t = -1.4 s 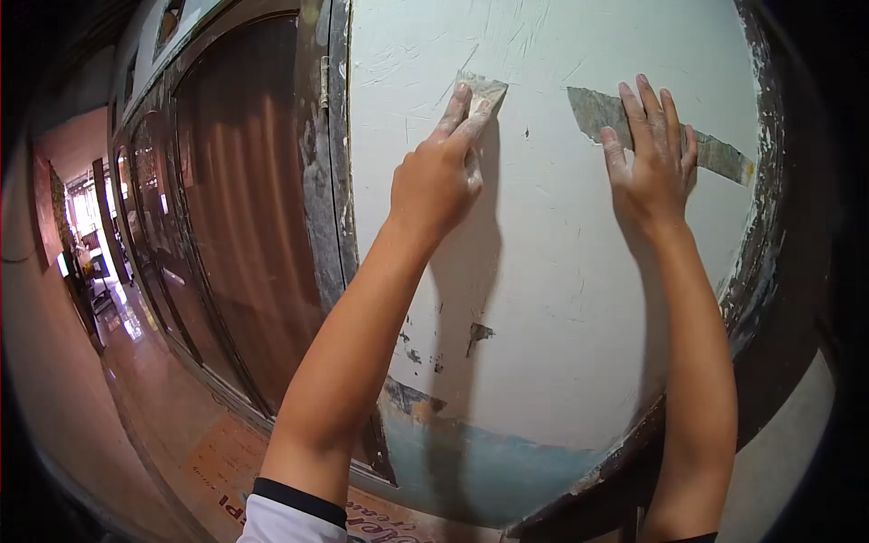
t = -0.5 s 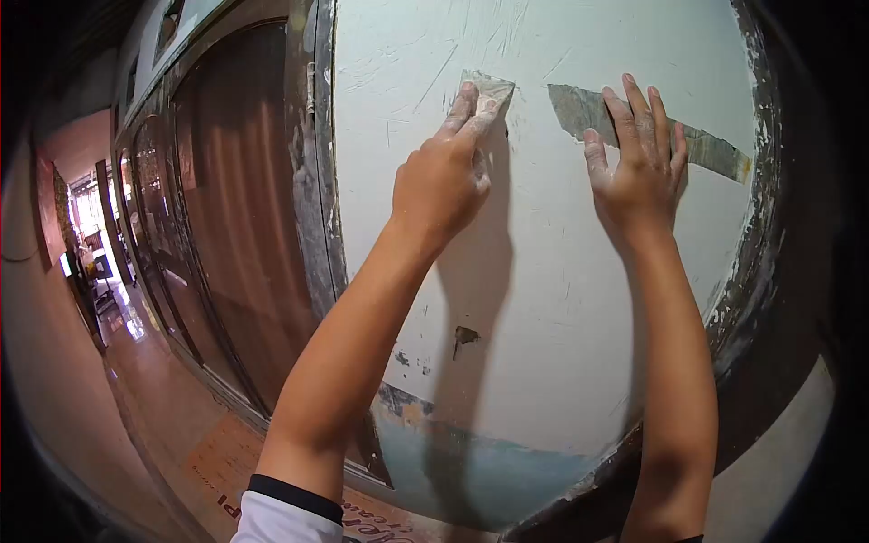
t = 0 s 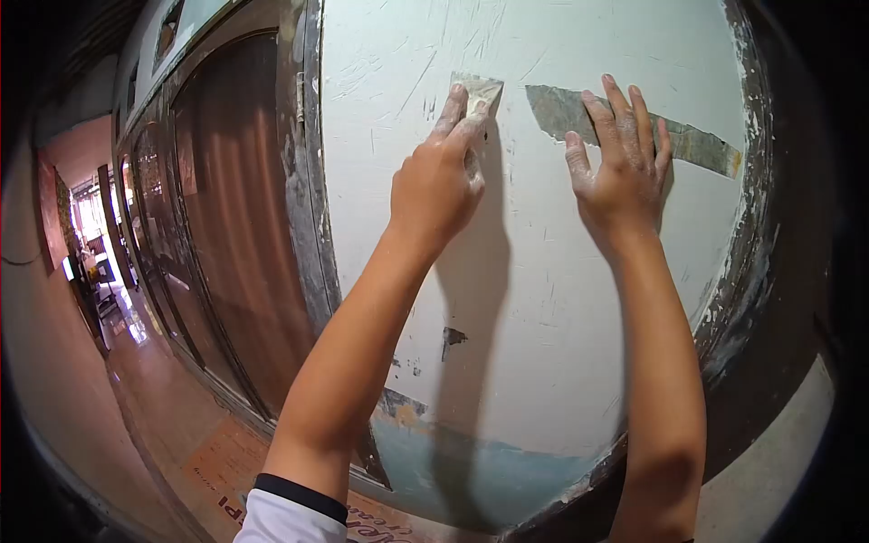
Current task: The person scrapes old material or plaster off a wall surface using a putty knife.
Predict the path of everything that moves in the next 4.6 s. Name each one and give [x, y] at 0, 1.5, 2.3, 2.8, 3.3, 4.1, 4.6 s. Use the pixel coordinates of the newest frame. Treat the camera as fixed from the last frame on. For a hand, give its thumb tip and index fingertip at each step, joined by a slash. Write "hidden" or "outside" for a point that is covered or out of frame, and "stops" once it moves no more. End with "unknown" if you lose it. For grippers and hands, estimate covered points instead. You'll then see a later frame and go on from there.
metal putty knife: [475, 103] [498, 157] [505, 139] [506, 142] [504, 140] [511, 112] [511, 113]
left hand: [458, 154]/[476, 111] [488, 212]/[505, 161] [496, 194]/[511, 147] [502, 200]/[515, 148] [503, 191]/[512, 142] [507, 159]/[519, 117] [507, 162]/[519, 124]
right hand: [576, 137]/[585, 95] [591, 154]/[597, 92] [592, 153]/[598, 92] [594, 151]/[600, 94] stops

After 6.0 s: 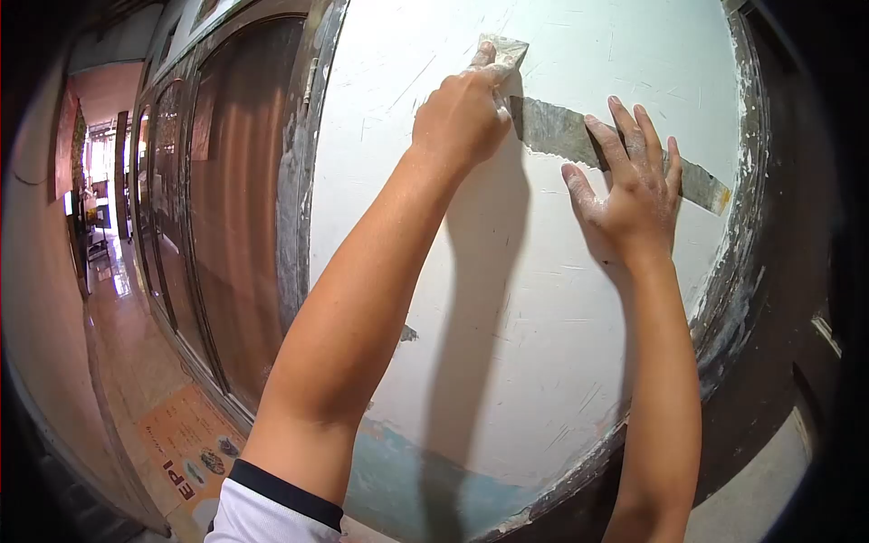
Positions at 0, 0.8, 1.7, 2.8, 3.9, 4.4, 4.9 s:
metal putty knife: [501, 61] [501, 61] [474, 73] [459, 86] [436, 119] [423, 134] [432, 107]
left hand: [485, 106]/[496, 86] [481, 100]/[497, 76] [449, 124]/[470, 97] [435, 131]/[463, 102] [413, 168]/[442, 131] [400, 185]/[427, 147] [407, 151]/[432, 112]

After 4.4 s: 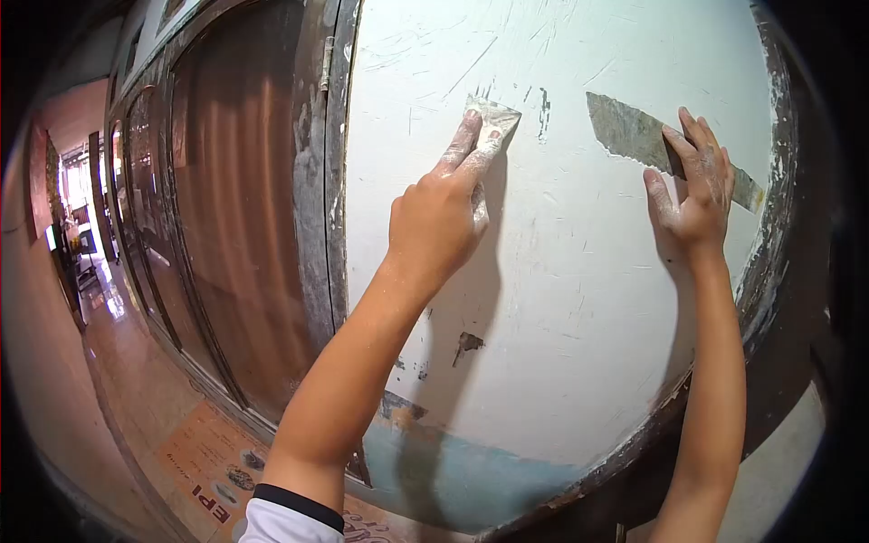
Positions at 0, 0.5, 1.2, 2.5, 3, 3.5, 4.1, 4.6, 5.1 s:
metal putty knife: [489, 128] [498, 96] [507, 122] [551, 143] [551, 179] [559, 168] [570, 200] [573, 217] [582, 206]
left hand: [467, 186]/[493, 142] [472, 147]/[496, 102] [484, 182]/[511, 130] [528, 208]/[557, 148] [536, 247]/[560, 181] [547, 234]/[567, 173] [559, 264]/[582, 210] [555, 282]/[580, 229] [563, 263]/[587, 213]

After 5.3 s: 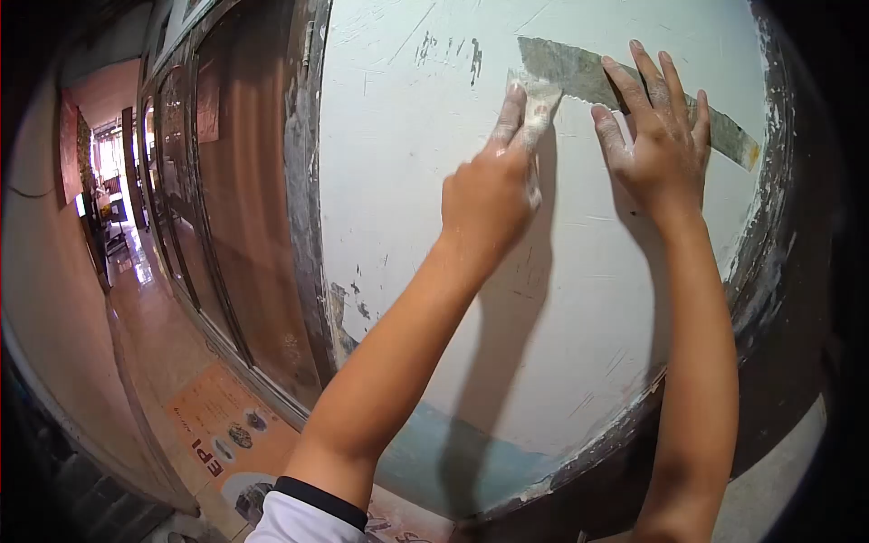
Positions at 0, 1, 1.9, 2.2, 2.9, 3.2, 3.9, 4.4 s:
metal putty knife: [534, 105] [493, 135] [485, 55] [483, 101] [460, 65] [443, 110] [438, 93] [425, 96]
left hand: [515, 165]/[538, 112] [473, 195]/[498, 148] [470, 105]/[496, 58] [464, 163]/[490, 103] [442, 127]/[464, 70] [425, 169]/[448, 114] [418, 159]/[441, 101] [406, 163]/[427, 107]
right hand: [603, 110]/[608, 61] [602, 109]/[607, 64] [602, 114]/[608, 66] [603, 114]/[609, 65] [609, 117]/[610, 66] [605, 113]/[605, 61] [542, 56]/[539, 12] [530, 62]/[519, 20]

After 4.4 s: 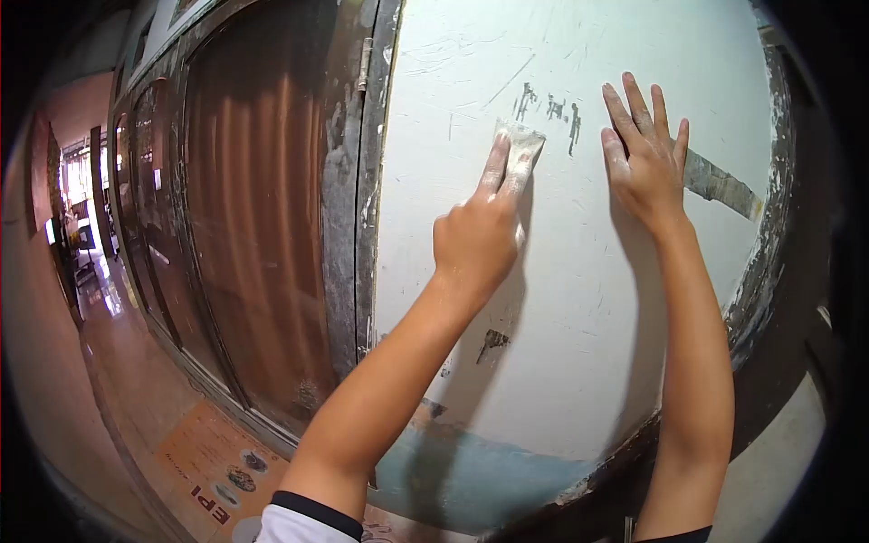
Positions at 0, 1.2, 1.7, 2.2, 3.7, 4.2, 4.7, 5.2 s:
metal putty knife: [517, 151] [463, 104] [461, 99] [456, 99] [478, 96] [486, 103] [504, 106] [518, 112]
left hand: [495, 219]/[517, 162] [444, 160]/[462, 119] [440, 160]/[460, 112] [431, 148]/[459, 106] [460, 150]/[481, 100] [464, 157]/[486, 116] [481, 161]/[508, 113] [494, 171]/[518, 124]
right hand: [611, 130]/[606, 88] [585, 121]/[583, 82] [587, 124]/[582, 84] stops

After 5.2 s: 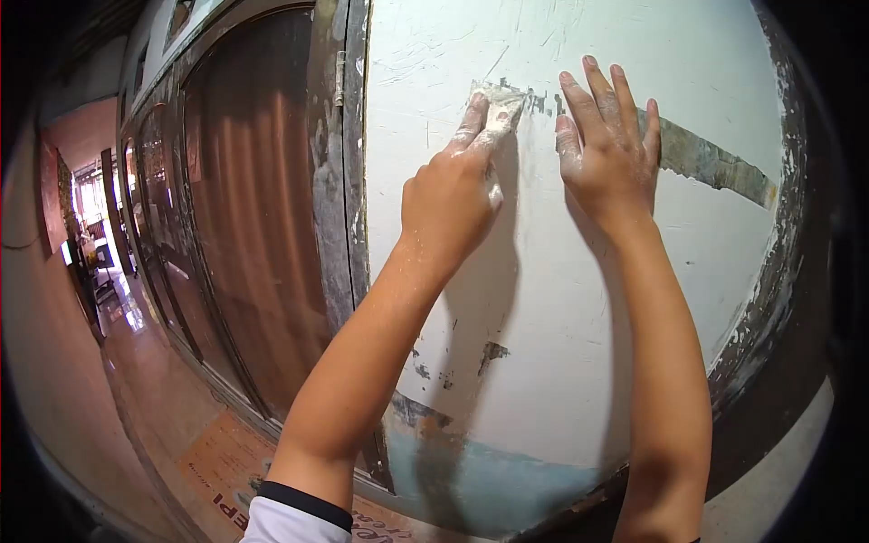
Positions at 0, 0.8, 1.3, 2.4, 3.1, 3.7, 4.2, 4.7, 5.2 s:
metal putty knife: [496, 111] [516, 179] [541, 184] [559, 263] [572, 260] [583, 163] [574, 149] [566, 151] [562, 157]
left hand: [475, 177]/[498, 124] [496, 241]/[528, 181] [516, 254]/[549, 192] [538, 322]/[571, 269] [551, 320]/[584, 268] [570, 226]/[589, 170] [565, 210]/[579, 154] [554, 206]/[569, 157] [548, 215]/[572, 161]
right hand: [568, 119]/[567, 78] [603, 139]/[594, 97] [612, 138]/[604, 103] [638, 154]/[632, 107] [642, 150]/[632, 105] [658, 150]/[657, 105] stops

